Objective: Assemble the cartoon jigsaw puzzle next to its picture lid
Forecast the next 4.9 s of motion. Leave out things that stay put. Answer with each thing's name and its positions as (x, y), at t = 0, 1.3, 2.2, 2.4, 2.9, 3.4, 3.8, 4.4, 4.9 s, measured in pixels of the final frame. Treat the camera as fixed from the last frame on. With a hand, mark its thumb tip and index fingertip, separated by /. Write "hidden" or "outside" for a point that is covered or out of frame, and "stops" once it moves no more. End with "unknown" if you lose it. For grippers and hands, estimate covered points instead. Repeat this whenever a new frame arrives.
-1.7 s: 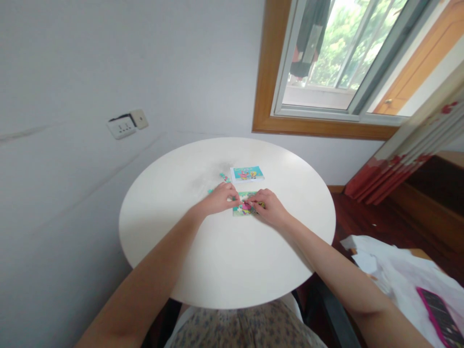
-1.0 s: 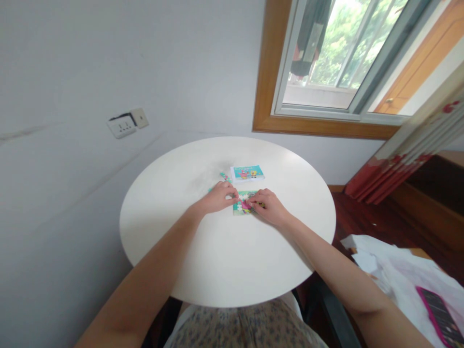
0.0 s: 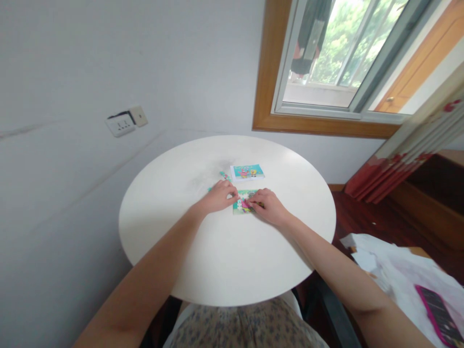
left hand: (238, 197)/(236, 199) (236, 199)/(235, 196) (220, 179)/(222, 176) (211, 174)/(215, 172) (214, 180)/(218, 176) (221, 173)/(224, 171) (223, 176)/(225, 174) (220, 177)/(223, 175) (215, 177)/(218, 175)
right hand: (251, 203)/(247, 205) (246, 208)/(242, 203) (245, 209)/(241, 205) (244, 208)/(240, 205) (251, 197)/(245, 191) (266, 186)/(260, 181) (265, 186)/(259, 183) (263, 188)/(256, 185) (229, 177)/(228, 176)

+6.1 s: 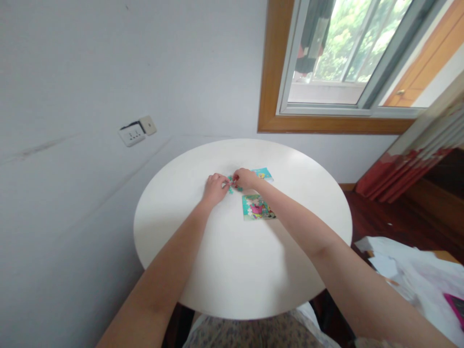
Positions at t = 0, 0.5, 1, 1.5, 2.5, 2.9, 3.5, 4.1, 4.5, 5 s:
pink and teal puzzle piece: (235, 184) (248, 184) (249, 189) (250, 191) (251, 194) stops
left hand: (228, 184)/(229, 183) (245, 185)/(244, 186) (247, 188)/(246, 192) (248, 196)/(246, 198) (248, 198)/(245, 199) (247, 190)/(245, 192) (251, 194)/(248, 196) (248, 198)/(246, 199) stops
right hand: (235, 183)/(234, 180) (249, 179)/(250, 188) (251, 188)/(253, 195) (251, 190)/(253, 197) (255, 196)/(253, 199) (254, 193)/(254, 198) (254, 190)/(259, 198) (254, 193)/(255, 198) stops

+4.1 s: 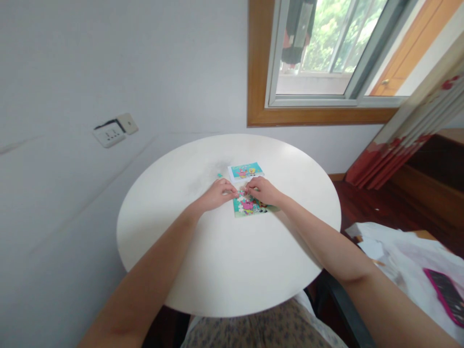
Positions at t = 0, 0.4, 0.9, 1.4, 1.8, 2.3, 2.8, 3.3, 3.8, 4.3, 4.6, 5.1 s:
pink and teal puzzle piece: (241, 191) (241, 191) (241, 192) (242, 192) (242, 193) (241, 193) (241, 193) (241, 193) (242, 192) (225, 190) (223, 195) hidden
left hand: (238, 195)/(237, 195) (237, 196)/(236, 196) (238, 196)/(237, 197) (240, 196)/(239, 196) (240, 196)/(239, 195) (237, 196)/(237, 194) (237, 196)/(237, 195) (238, 200)/(237, 196) (241, 198)/(239, 195) (225, 190)/(223, 196) (222, 194)/(222, 196) (235, 205)/(233, 197)
right hand: (245, 189)/(246, 195) (246, 191)/(244, 193) (246, 192)/(244, 194) (245, 193)/(246, 193) (245, 194)/(246, 194) (244, 193)/(246, 195) (243, 195)/(244, 196) (246, 192)/(248, 196) (248, 189)/(248, 193) (248, 196)/(243, 195) (244, 205)/(241, 201) (244, 205)/(242, 203)

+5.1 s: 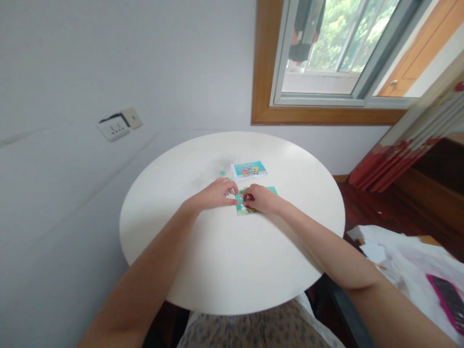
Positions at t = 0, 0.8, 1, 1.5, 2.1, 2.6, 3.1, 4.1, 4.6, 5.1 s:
left hand: (237, 202)/(236, 195) (237, 200)/(239, 200) (238, 199)/(239, 199) (242, 196)/(240, 200) (242, 199)/(239, 199) (233, 187)/(230, 187) (235, 190)/(233, 192) (231, 193)/(230, 193) stops
right hand: (246, 203)/(244, 201) (247, 203)/(245, 200) (247, 203)/(245, 201) (247, 203)/(244, 200) (250, 197)/(245, 199) (249, 201)/(243, 198) (242, 215)/(237, 202) (247, 207)/(242, 206) stops

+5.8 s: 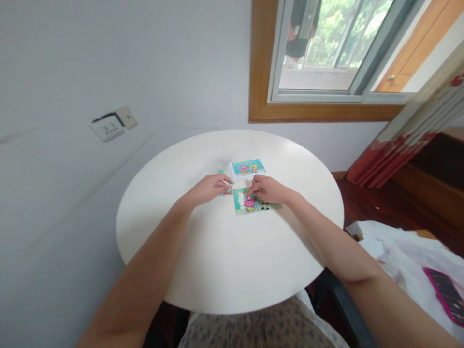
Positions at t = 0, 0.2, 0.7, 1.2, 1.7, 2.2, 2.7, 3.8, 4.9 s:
teal patterned puzzle piece: (230, 190) (232, 190) (240, 188) (244, 189) (245, 188) (244, 189) (243, 188) (242, 187) (242, 191)
left hand: (232, 188)/(232, 186) (234, 189)/(233, 189) (239, 188)/(236, 190) (243, 187)/(240, 191) (246, 186)/(243, 191) (244, 185)/(241, 188) (242, 187)/(240, 190) (240, 187)/(238, 190) (239, 192)/(238, 193)
right hand: (257, 193)/(247, 196) (256, 193)/(246, 196) (248, 187)/(245, 190) (249, 189)/(247, 192) (248, 193)/(246, 196) (248, 189)/(247, 193) (247, 189)/(248, 194) (248, 187)/(245, 190) (251, 188)/(246, 191)

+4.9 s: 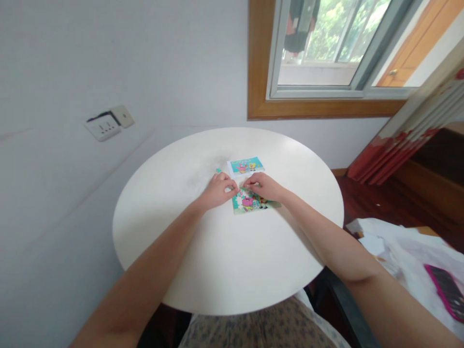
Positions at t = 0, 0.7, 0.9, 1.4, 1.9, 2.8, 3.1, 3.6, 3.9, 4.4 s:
pink and teal puzzle piece: hidden hidden (221, 193) (221, 193) (221, 193) (222, 193) (223, 190) (249, 187) stops
teal patterned puzzle piece: (240, 189) (238, 188) (229, 183) (211, 191) (209, 192) hidden hidden hidden hidden hidden
left hand: (238, 190)/(237, 191) (237, 190)/(236, 191) (227, 181)/(227, 181) (209, 187)/(207, 187) (209, 187)/(209, 186) (216, 194)/(220, 189) (218, 193)/(219, 195) (237, 191)/(236, 192) stops
right hand: (249, 186)/(244, 189) (250, 187)/(244, 189) (251, 186)/(244, 188) (250, 186)/(244, 187) (247, 186)/(241, 188) (224, 193)/(224, 191) (225, 193)/(223, 189) (254, 189)/(248, 187) stops

